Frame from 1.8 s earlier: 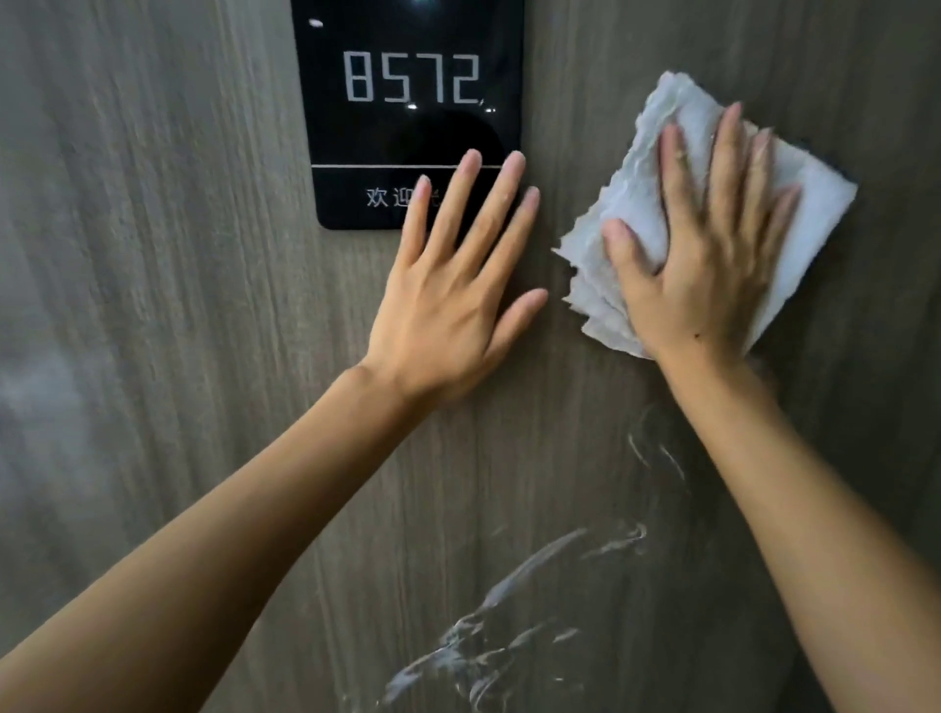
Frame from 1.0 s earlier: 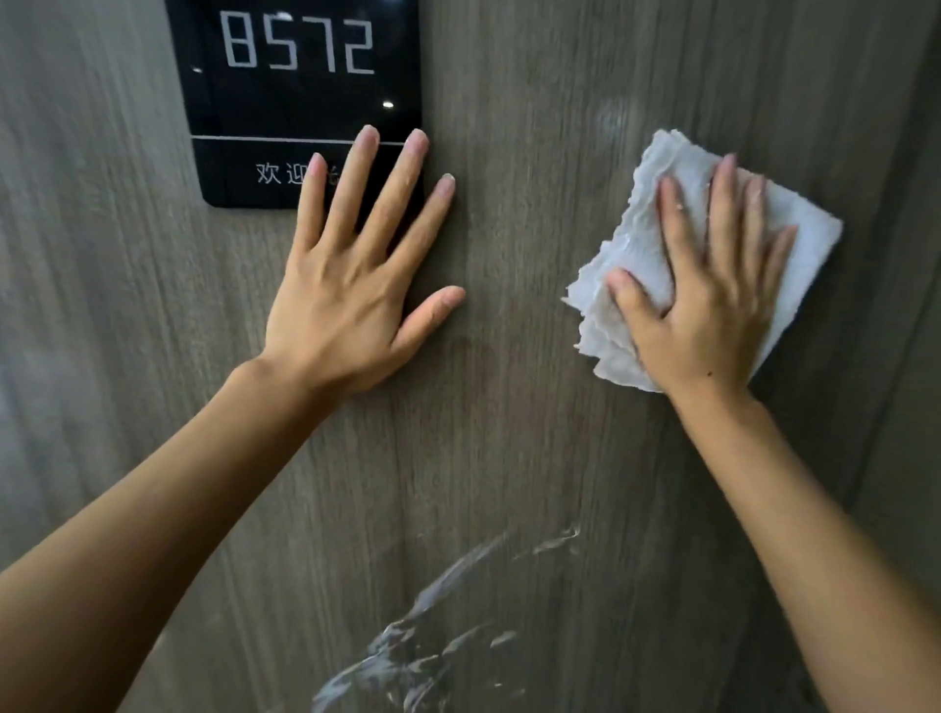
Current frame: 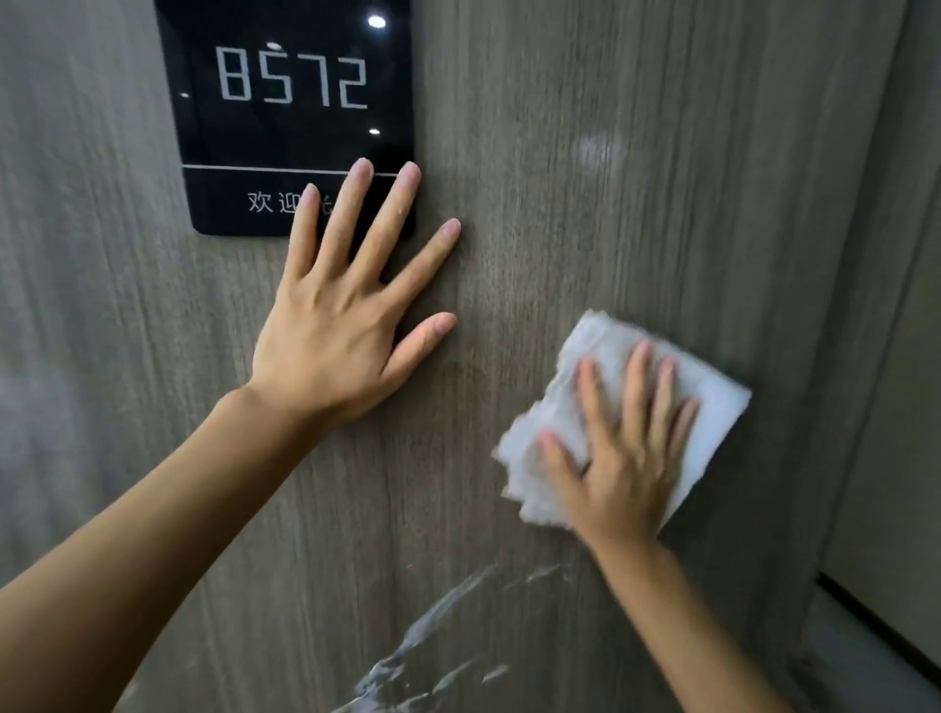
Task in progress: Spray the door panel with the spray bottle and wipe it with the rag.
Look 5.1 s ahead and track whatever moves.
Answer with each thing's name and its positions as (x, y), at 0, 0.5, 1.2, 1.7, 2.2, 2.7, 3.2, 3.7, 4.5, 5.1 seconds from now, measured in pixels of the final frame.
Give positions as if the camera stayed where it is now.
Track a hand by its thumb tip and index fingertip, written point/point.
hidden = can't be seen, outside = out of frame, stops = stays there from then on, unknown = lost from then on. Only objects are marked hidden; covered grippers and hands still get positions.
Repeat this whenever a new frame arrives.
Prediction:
white cleaning rag: (620, 420) (630, 278) (431, 664) (547, 402) (362, 576) (70, 498) (55, 525) outside (75, 643) (334, 428)
left hand: (453, 301)/(448, 210) (451, 308)/(446, 210) (366, 485)/(378, 407) (367, 486)/(376, 408) (37, 488)/(9, 403) outside outside outside outside (79, 606)/(77, 524)
right hand: (547, 415)/(587, 346) (549, 272)/(602, 196) (389, 697)/(354, 647) (472, 385)/(531, 331) (294, 607)/(266, 544) outside outside outside/(6, 710) outside (260, 434)/(290, 354)

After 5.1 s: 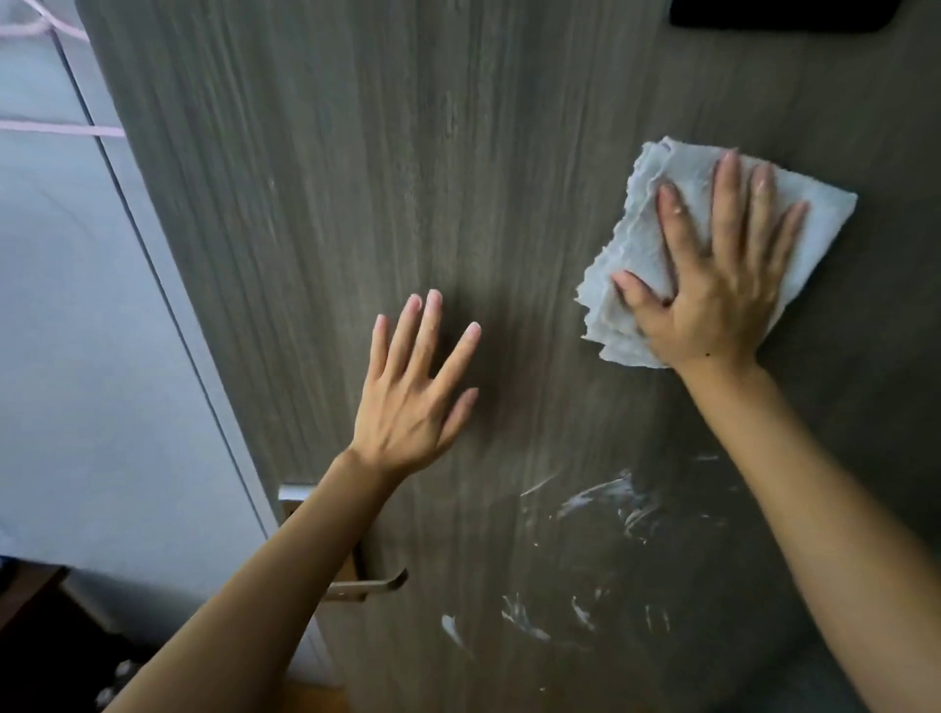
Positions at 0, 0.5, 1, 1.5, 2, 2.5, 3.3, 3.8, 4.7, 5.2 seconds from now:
white cleaning rag: (709, 247) (623, 482) (778, 280) (448, 471) (569, 347) (510, 413) (682, 319) (481, 529) (535, 529) (521, 539)
left hand: (475, 375)/(469, 314) (515, 349)/(489, 292) (519, 353)/(486, 289) (367, 414)/(323, 360) (399, 458)/(375, 408) (377, 511)/(347, 470) (384, 512)/(346, 477) (393, 510)/(341, 473) (455, 578)/(422, 544) (431, 578)/(411, 548)
right hand: (616, 252)/(669, 172) (582, 496)/(569, 459) (705, 265)/(765, 210) (428, 492)/(399, 451) (506, 347)/(516, 289) (455, 420)/(460, 371) (629, 308)/(665, 258) (461, 539)/(432, 515) (487, 543)/(492, 505) (472, 549)/(505, 504)

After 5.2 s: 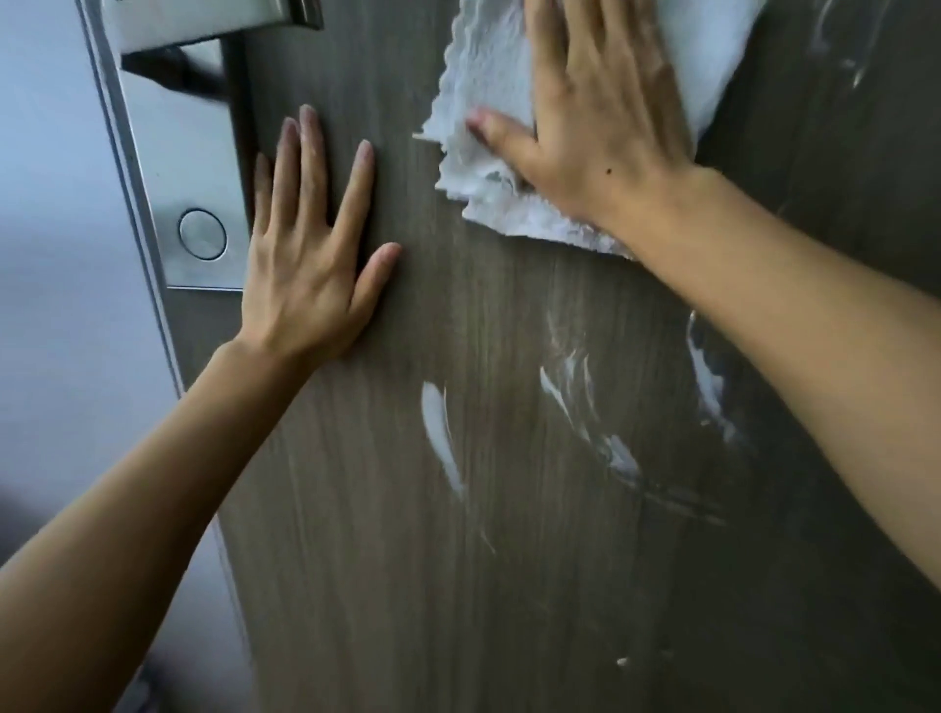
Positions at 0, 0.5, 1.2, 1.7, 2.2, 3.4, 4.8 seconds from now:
white cleaning rag: (581, 100) (457, 436) (467, 463) (568, 287) (465, 501) (796, 246) (751, 274)
left hand: (397, 229)/(358, 136) (383, 231)/(352, 138) (387, 231)/(356, 147) (392, 245)/(364, 159) (402, 249)/(370, 153) (596, 255)/(568, 166) (601, 256)/(567, 166)
right hand: (479, 96)/outside (403, 466)/(378, 386) (410, 490)/(386, 425) (471, 291)/(495, 203) (425, 519)/(396, 469) (694, 222)/(742, 137) (642, 287)/(678, 181)

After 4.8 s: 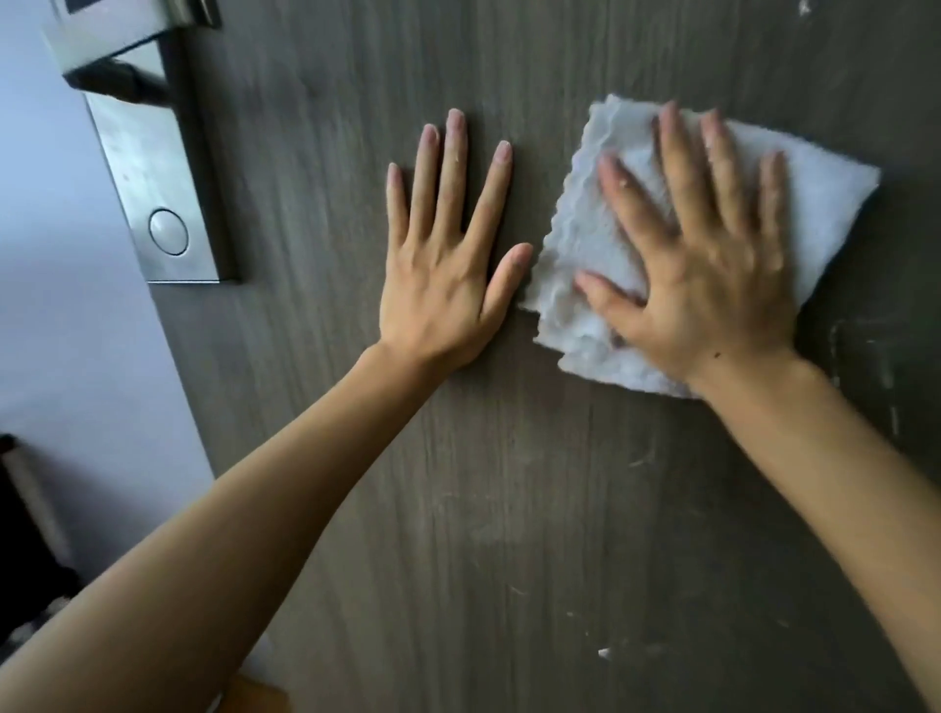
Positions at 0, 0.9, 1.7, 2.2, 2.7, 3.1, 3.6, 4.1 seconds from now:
white cleaning rag: (691, 240) (755, 85) outside (771, 157) outside (484, 235) outside (551, 88)
left hand: (528, 230)/(492, 140) (513, 218)/(476, 136) (658, 108)/outside (659, 101)/outside (549, 81)/outside (403, 87)/outside (371, 27)/outside (384, 91)/outside
right hand: (578, 261)/(607, 145) (635, 99)/outside outside (659, 169)/(703, 46) outside (408, 249)/(402, 142) outside (459, 110)/outside

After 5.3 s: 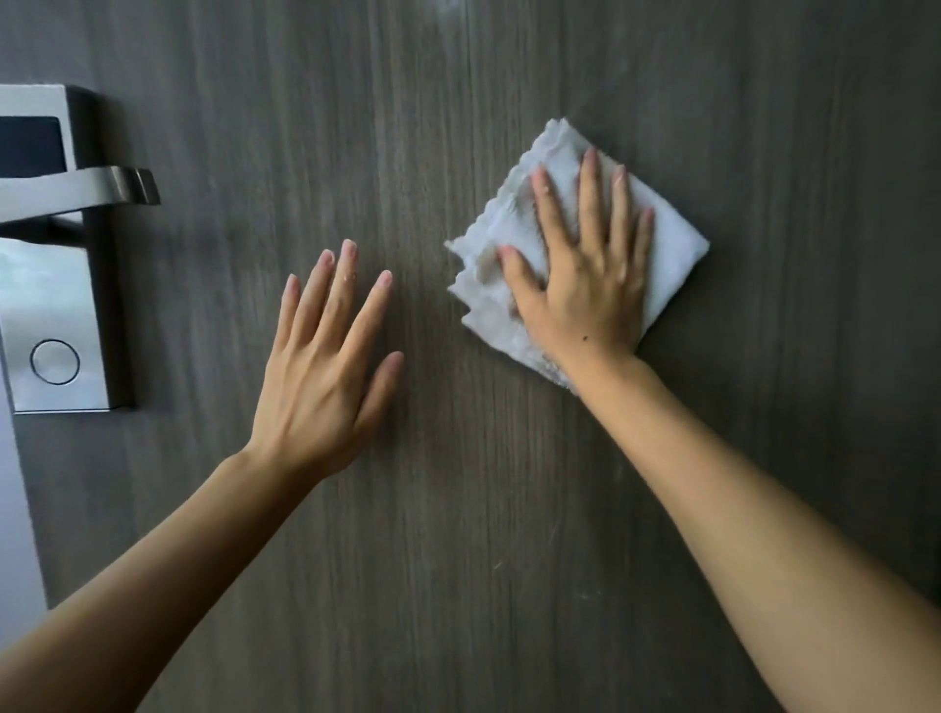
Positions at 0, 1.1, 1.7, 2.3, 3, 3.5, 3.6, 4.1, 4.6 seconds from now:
white cleaning rag: (576, 254) (638, 495) (779, 399) (691, 356) (470, 618) (596, 505) (509, 529) (419, 659) (660, 684)
left hand: (397, 344)/(378, 264) (553, 385)/(538, 306) (555, 384)/(542, 307) (561, 387)/(537, 304) (485, 423)/(465, 340) (458, 424)/(442, 339) (439, 442)/(423, 355) (415, 623)/(401, 544) (434, 673)/(428, 603)
right hand: (506, 246)/(542, 173) (571, 492)/(594, 430) (745, 363)/(800, 330) (620, 360)/(639, 290) (445, 648)/(405, 599) (554, 468)/(603, 434) (453, 513)/(492, 462) (357, 657)/(365, 609) (637, 653)/(678, 624)

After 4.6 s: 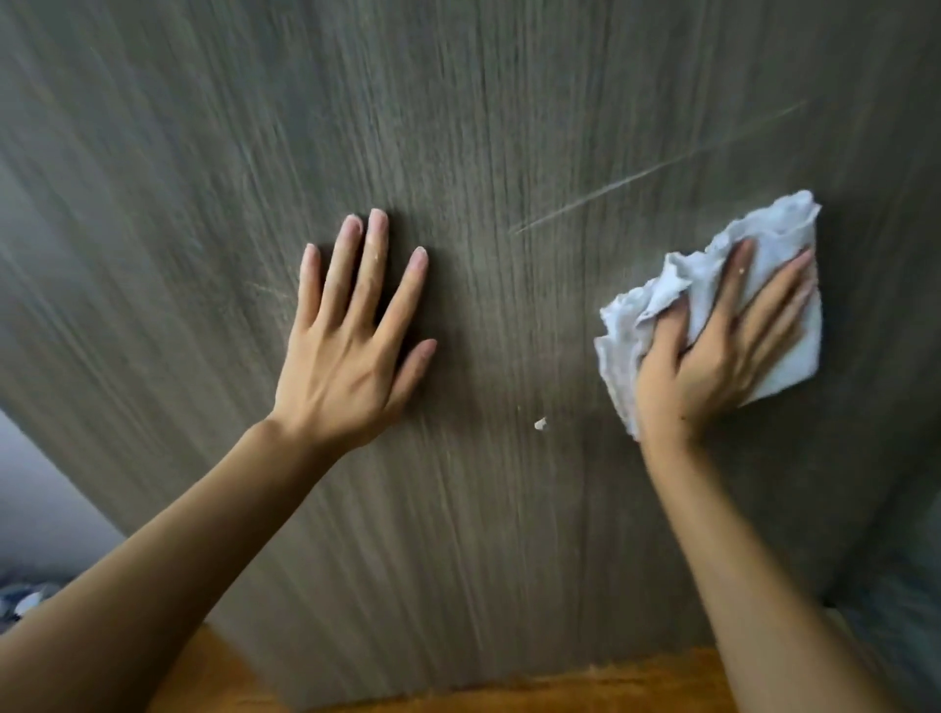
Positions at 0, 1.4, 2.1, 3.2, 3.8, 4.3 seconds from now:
white cleaning rag: (713, 315) (476, 363) (474, 399) (694, 149) (645, 189) (510, 72)
left hand: (429, 321)/(410, 234) (438, 255)/(418, 126) (419, 321)/(415, 235) (433, 251)/(421, 147) (441, 65)/outside outside
right hand: (689, 280)/(745, 249) (420, 337)/(432, 273) (432, 366)/(432, 326) (621, 95)/(726, 44) (567, 215)/(569, 138) (407, 79)/outside

